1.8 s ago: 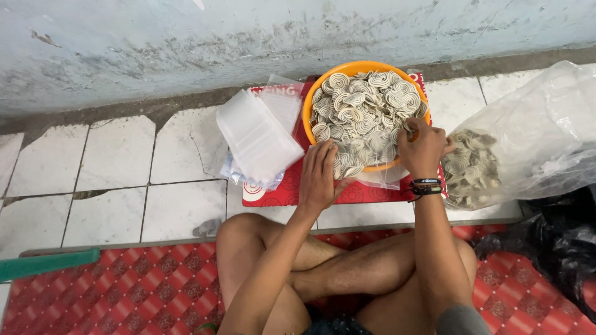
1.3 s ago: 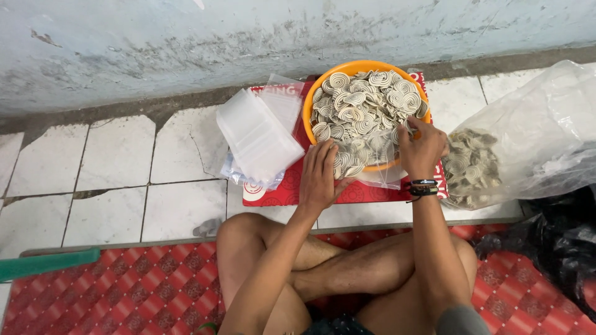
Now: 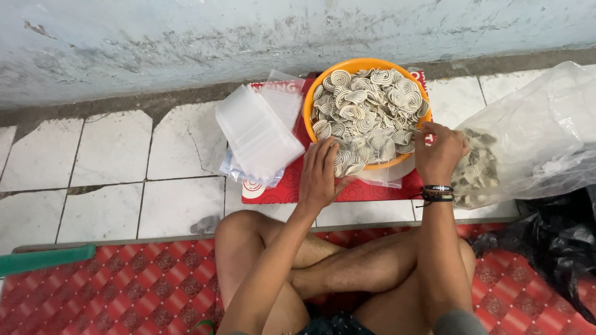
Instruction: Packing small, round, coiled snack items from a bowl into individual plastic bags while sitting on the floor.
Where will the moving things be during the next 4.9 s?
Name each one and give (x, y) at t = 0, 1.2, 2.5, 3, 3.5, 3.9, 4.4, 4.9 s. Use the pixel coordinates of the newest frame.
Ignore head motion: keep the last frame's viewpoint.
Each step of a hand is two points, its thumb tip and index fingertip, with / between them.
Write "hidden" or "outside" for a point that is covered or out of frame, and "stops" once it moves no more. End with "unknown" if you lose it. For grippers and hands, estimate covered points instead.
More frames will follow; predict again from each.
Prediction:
round coiled snack piece: (418, 133) (379, 148) hidden hidden hidden hidden hidden hidden
left hand: (357, 176)/(338, 142) (350, 170)/(328, 138) stops
right hand: (420, 136)/(422, 125) (387, 148)/(394, 133) (398, 134)/(407, 117) (391, 138)/(395, 123) (393, 129)/(395, 126) (388, 132)/(395, 122) (388, 127)/(394, 124) (382, 125)/(393, 122)

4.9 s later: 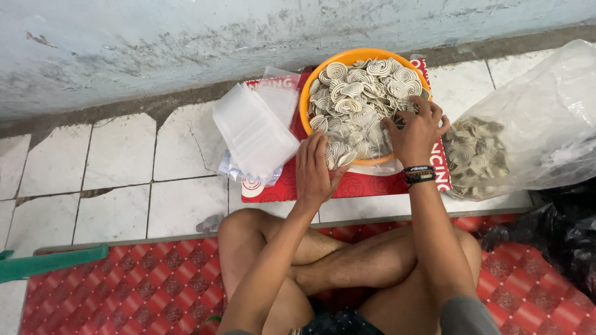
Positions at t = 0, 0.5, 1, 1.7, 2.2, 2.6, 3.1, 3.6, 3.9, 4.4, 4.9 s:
small stack of coiled snacks: hidden hidden hidden hidden hidden hidden hidden (399, 108) (399, 117) (402, 124) (399, 122)
right hand: (384, 120)/(396, 116) (389, 120)/(395, 122) (397, 116)/(404, 117) (395, 121)/(398, 117) (395, 123)/(401, 115) (397, 109)/(404, 94) (398, 104)/(397, 99) (407, 115)/(411, 101) (402, 123)/(401, 113) (392, 123)/(399, 116) (407, 121)/(412, 110)

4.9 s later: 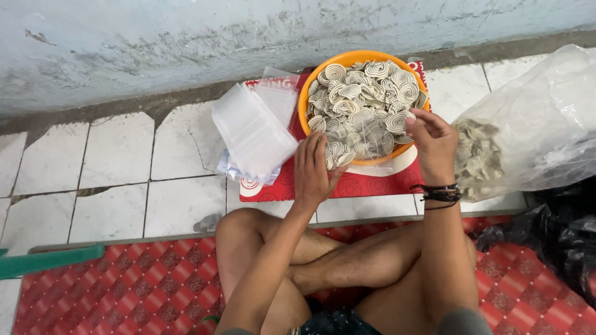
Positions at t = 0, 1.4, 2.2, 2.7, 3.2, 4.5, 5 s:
small stack of coiled snacks: (399, 122) (363, 144) (352, 151) hidden hidden hidden hidden
small stack of coiled snacks: hidden hidden hidden hidden hidden (389, 105) (394, 118)
right hand: (407, 120)/(413, 110) (372, 153)/(371, 145) (368, 161)/(371, 154) (364, 164)/(360, 153) (370, 167)/(349, 154) (376, 103)/(380, 84) (378, 111)/(380, 108)

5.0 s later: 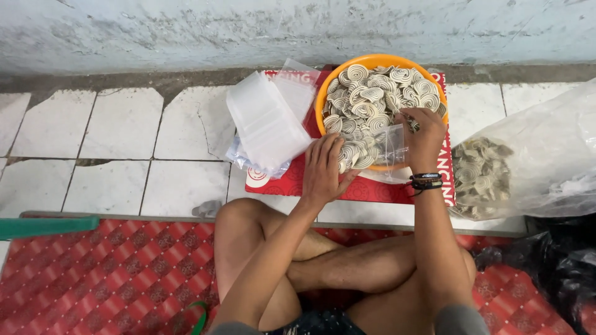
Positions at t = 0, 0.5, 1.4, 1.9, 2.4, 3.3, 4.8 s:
small stack of coiled snacks: (412, 124) (419, 117) (384, 151) hidden hidden hidden hidden
right hand: (396, 115)/(398, 112) (412, 117)/(419, 112) (402, 157)/(395, 152) (417, 127)/(417, 117) (404, 120)/(411, 106) (401, 119)/(409, 107) (413, 129)/(424, 106)

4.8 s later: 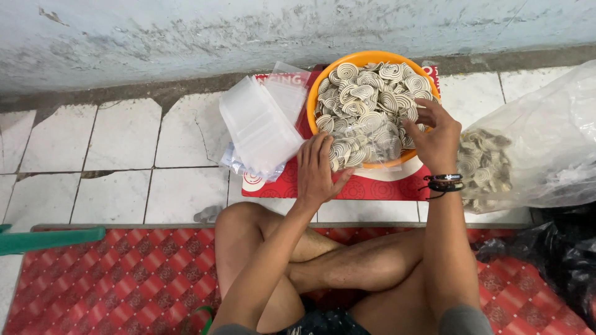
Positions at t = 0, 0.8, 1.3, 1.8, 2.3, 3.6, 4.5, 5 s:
small stack of coiled snacks: hidden (416, 131) (411, 136) (411, 134) (409, 134) (404, 139) (362, 147) (360, 149)
right hand: (407, 124)/(416, 100) (402, 137)/(409, 127) (402, 146)/(405, 127) (401, 141)/(400, 114) (402, 139)/(400, 125) (405, 131)/(412, 126) (372, 153)/(370, 140) (379, 152)/(373, 143)

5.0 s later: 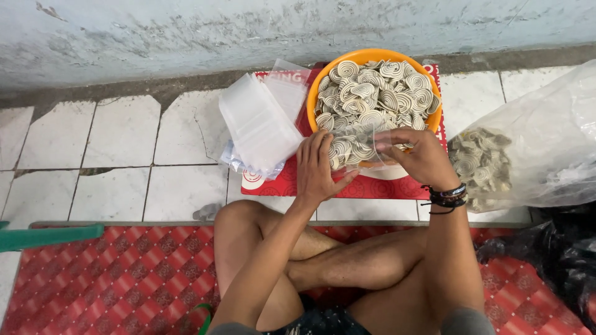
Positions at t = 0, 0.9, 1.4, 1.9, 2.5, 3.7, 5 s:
right hand: (381, 151)/(376, 142) (379, 145)/(359, 151) (373, 157)/(360, 142) (440, 107)/(399, 110) (402, 135)/(405, 114) (409, 134)/(410, 132) (401, 145)/(406, 139)

